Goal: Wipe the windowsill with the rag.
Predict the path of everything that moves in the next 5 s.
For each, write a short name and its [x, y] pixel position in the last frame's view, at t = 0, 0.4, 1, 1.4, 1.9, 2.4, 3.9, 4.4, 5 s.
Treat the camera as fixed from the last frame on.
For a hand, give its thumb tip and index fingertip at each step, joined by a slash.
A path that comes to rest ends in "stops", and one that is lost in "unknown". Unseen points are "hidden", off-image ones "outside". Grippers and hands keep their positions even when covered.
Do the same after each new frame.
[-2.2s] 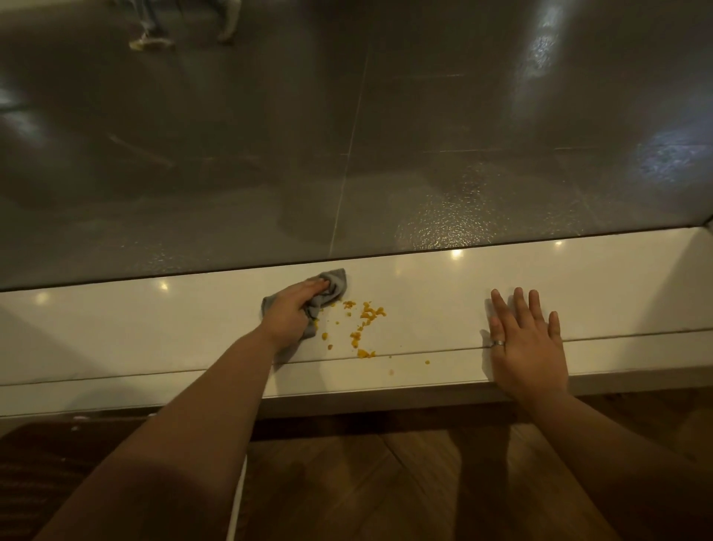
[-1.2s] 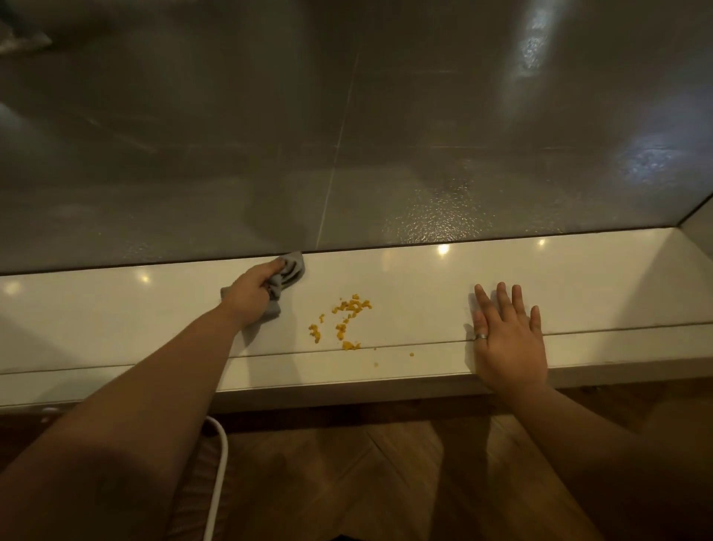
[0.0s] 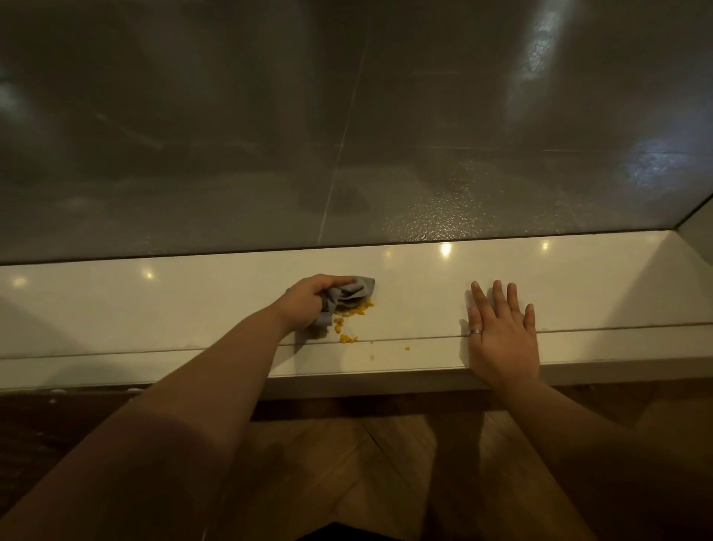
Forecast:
gray rag: [343, 297] [365, 272] [379, 280] [374, 301] [400, 302] [414, 305] [452, 304] [393, 306] [406, 297]
yellow crumbs: [348, 320] [342, 320] [342, 320] [343, 323] [333, 321] [333, 321] [333, 321] [333, 320] [341, 321]
left hand: [316, 295]/[349, 279] [332, 265]/[367, 255] [346, 279]/[383, 269] [342, 285]/[385, 290] [377, 290]/[406, 268] [410, 305]/[421, 263] [269, 352]/[222, 342] stops
right hand: [472, 313]/[478, 280] [472, 312]/[478, 280] [471, 313]/[478, 279] [471, 313]/[478, 279] [427, 306]/[427, 279] [418, 315]/[408, 271] [444, 329]/[464, 287] [387, 332]/[400, 286] [414, 321]/[427, 278]

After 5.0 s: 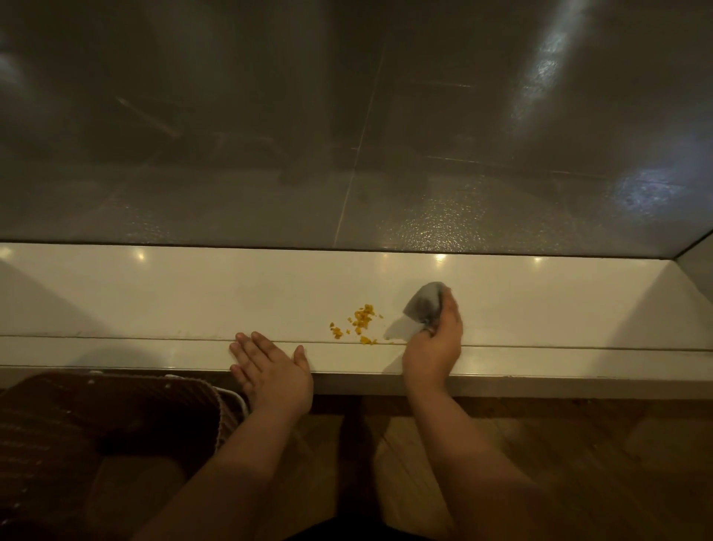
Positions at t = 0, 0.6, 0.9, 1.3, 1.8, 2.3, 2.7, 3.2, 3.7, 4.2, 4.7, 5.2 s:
gray rag: [427, 306] [476, 318] [430, 317] [397, 315] [403, 294] [433, 303] [517, 336] [487, 352] [389, 349] [403, 334] [458, 317] [375, 291]
right hand: [433, 329]/[448, 290] [466, 347]/[483, 306] [421, 344]/[443, 303] [370, 333]/[408, 305] [404, 323]/[429, 283] [457, 316]/[435, 280] [546, 348]/[512, 319] [503, 356]/[481, 348] [402, 349]/[383, 342] [413, 327]/[398, 302] [470, 314]/[463, 286] [384, 286]/[386, 266]

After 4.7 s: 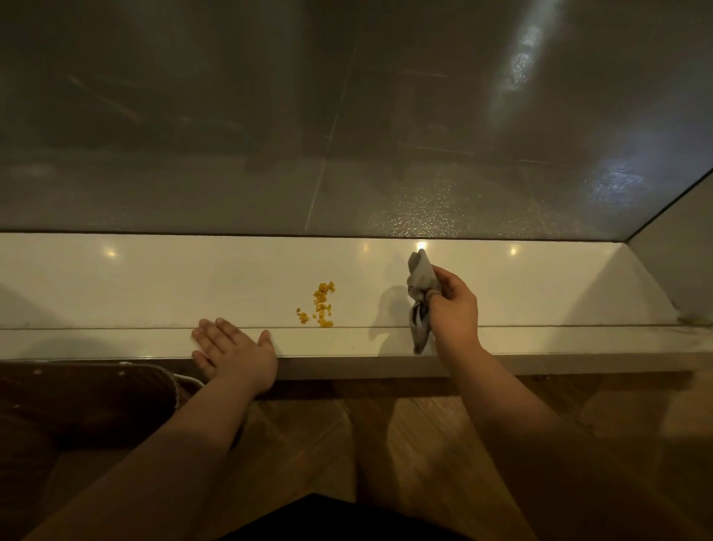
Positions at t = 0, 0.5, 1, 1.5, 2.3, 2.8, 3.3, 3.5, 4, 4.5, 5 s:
gray rag: [421, 298] [342, 275] [375, 264] [537, 323] [431, 327] [366, 316] [353, 320] [362, 313] [261, 285] [291, 294] [296, 282]
left hand: [264, 331]/[216, 320] [262, 330]/[215, 318] [262, 330]/[214, 319] [264, 331]/[214, 320] [265, 332]/[216, 320] [263, 329]/[215, 319] [360, 320]/[353, 267] [358, 325]/[375, 279] [256, 291]/[239, 271] [307, 303]/[295, 263] [284, 282]/[308, 264]
right hand: [433, 294]/[426, 268] [350, 270]/[352, 250] [385, 252]/[373, 241] [545, 343]/[541, 328] [433, 335]/[431, 313] [375, 322]/[371, 302] [363, 320]/[358, 302] [368, 312]/[358, 294] [452, 326]/[464, 292] [457, 327]/[465, 294] [459, 329]/[469, 294]

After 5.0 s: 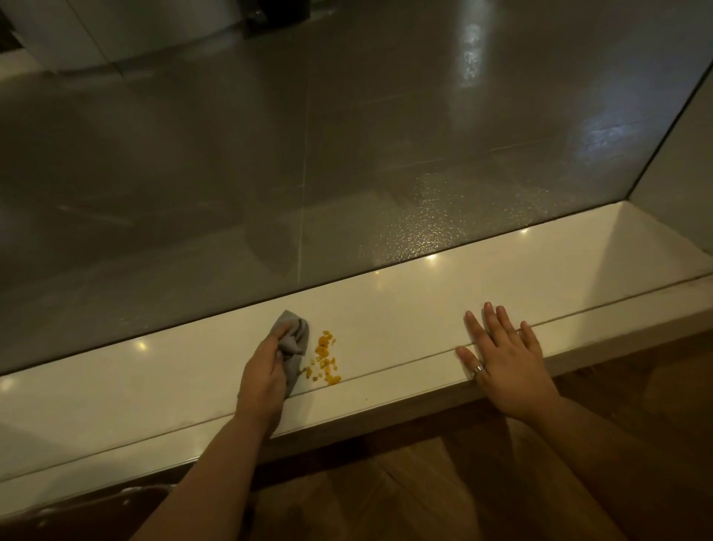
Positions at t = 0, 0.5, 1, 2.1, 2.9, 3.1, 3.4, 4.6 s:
gray rag: [292, 346] [334, 337] [340, 364] [337, 344] [341, 334] [347, 345] [351, 350] [405, 329]
yellow crumbs: [323, 359] [332, 373] hidden hidden hidden hidden hidden hidden
left hand: [280, 349]/[299, 323] [318, 330]/[341, 316] [342, 350]/[358, 336] [355, 345]/[338, 311] [326, 347]/[348, 331] [332, 357]/[353, 343] [336, 362]/[357, 348] [399, 347]/[416, 324]

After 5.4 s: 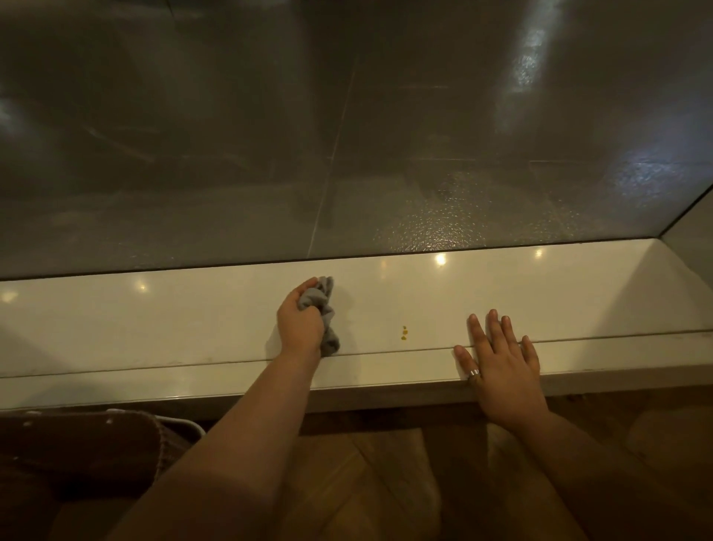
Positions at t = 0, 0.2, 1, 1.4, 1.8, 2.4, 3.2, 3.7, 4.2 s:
gray rag: [321, 313] [295, 313] [299, 313] [335, 325] [374, 336] [407, 340] [421, 339] [406, 342] [398, 334]
left hand: [310, 306]/[326, 285] [294, 321]/[288, 293] [310, 331]/[295, 301] [355, 355]/[330, 315] [372, 355]/[365, 315] [412, 358]/[415, 313] [410, 335]/[416, 324] [408, 332]/[396, 303] [311, 344]/[295, 324]
right hand: [464, 349]/[473, 312] [463, 350]/[473, 312] [466, 348]/[474, 311] [465, 348]/[474, 312] [465, 349]/[475, 311] [465, 348]/[475, 310] [412, 353]/[404, 299] [401, 352]/[396, 320] [404, 342]/[380, 320]

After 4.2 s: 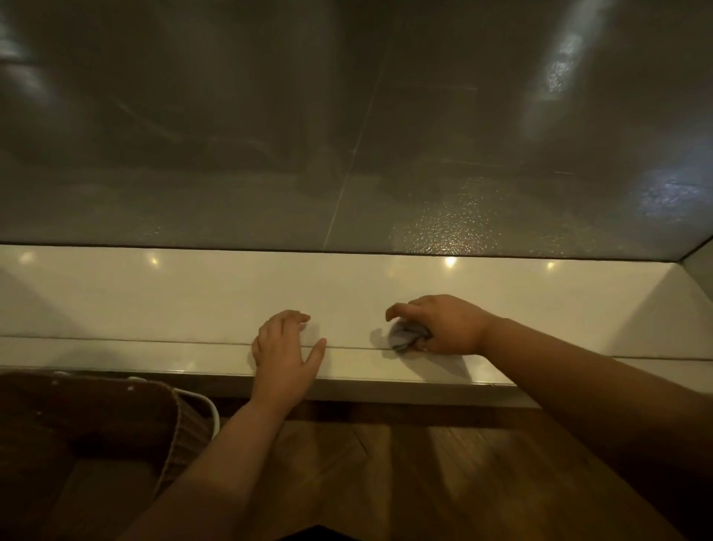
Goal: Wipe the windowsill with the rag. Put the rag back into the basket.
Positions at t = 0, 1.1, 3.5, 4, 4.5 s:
gray rag: [408, 334] [412, 335] [349, 399] [312, 387] [260, 371]
right hand: [413, 343]/[392, 319] [411, 346]/[403, 330] outside/[460, 491] unknown

